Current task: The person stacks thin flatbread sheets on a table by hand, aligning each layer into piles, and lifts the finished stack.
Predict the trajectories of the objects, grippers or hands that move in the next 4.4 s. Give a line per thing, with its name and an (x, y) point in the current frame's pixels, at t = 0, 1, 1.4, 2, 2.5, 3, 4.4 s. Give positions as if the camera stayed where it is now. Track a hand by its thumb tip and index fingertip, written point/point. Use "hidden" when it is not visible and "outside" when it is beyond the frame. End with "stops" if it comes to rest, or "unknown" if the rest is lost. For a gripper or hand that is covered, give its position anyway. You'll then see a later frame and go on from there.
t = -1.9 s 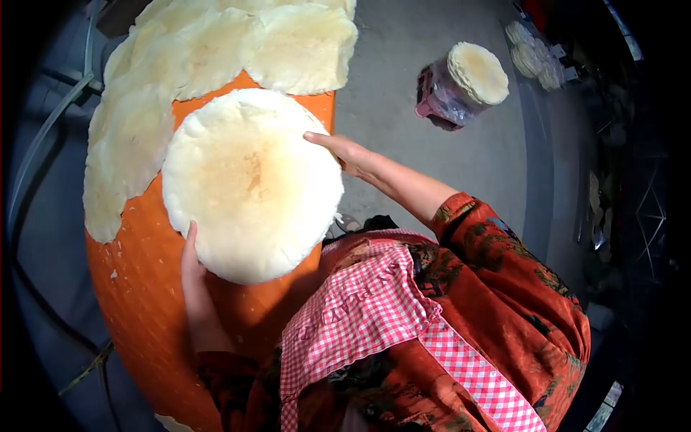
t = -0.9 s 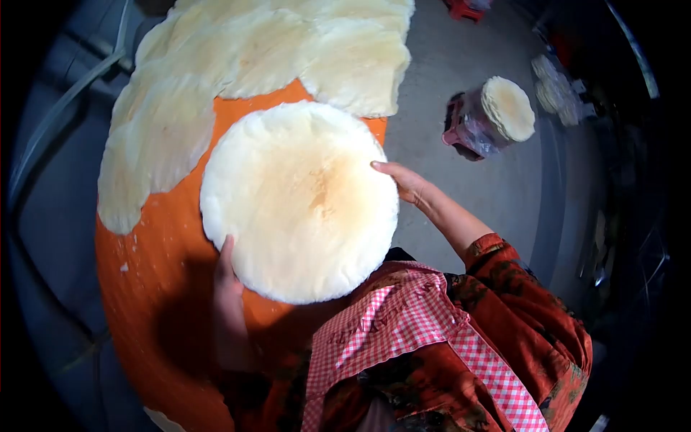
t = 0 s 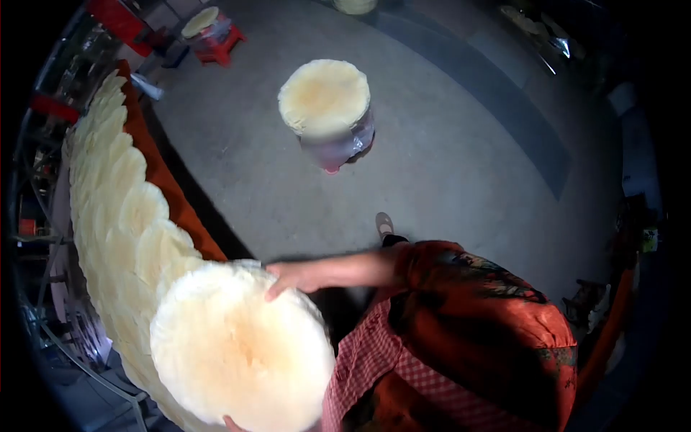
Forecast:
stack of round flatbreads: (242, 348) (344, 53) (351, 54) (297, 49) (94, 151) (96, 208) (117, 127)
left hand: (242, 394)/(233, 380) (295, 61)/(289, 66) (313, 55)/(306, 63) (271, 68)/(258, 75) (61, 240)/(79, 240) (85, 290)/(102, 286) unknown
right hand: (270, 301)/(255, 288) (404, 46)/(401, 54) (408, 42)/(403, 48) (343, 22)/(335, 27) (123, 86)/(113, 98) (84, 156)/(78, 167) (76, 131)/(73, 146)

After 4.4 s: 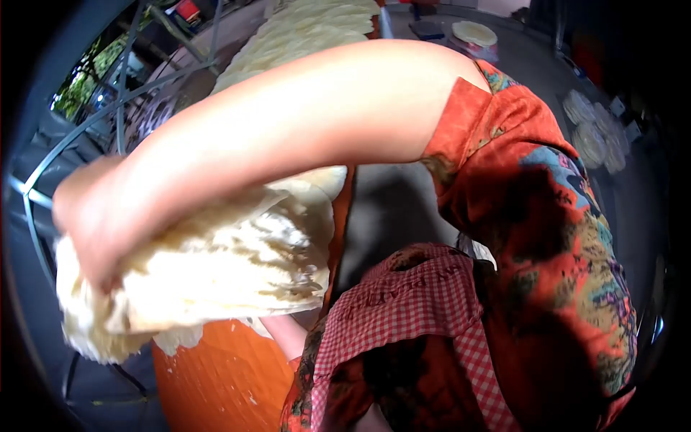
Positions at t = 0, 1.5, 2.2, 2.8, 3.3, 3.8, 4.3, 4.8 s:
stack of round flatbreads: (194, 265) (460, 255) (458, 263) (462, 241) (466, 247) (406, 277) (294, 318) (294, 318)
thin flatbread sheet: hidden hidden hidden hidden (187, 254) (180, 266) (112, 279) (191, 311)
thin flatbread sheet: (231, 286) (231, 286) (231, 286) (231, 286) (231, 286) (231, 286) (231, 286) (232, 309)
right hand: (113, 293)/(115, 255) (510, 280)/(509, 275) (507, 275)/(508, 272) (494, 211)/(507, 200) (481, 204)/(488, 189) (185, 247)/(201, 235) (92, 269)/(91, 270) (209, 292)/(208, 291)

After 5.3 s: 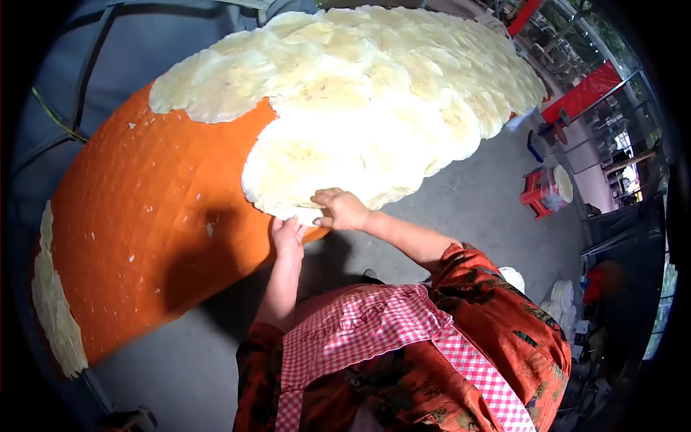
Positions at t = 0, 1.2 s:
thin flatbread sheet: (300, 167) (285, 150)
thin flatbread sheet: (297, 214) (275, 228)
left hand: (293, 218)/(288, 208) (255, 227)/(259, 219)
right hand: (322, 219)/(317, 198) (285, 204)/(282, 196)

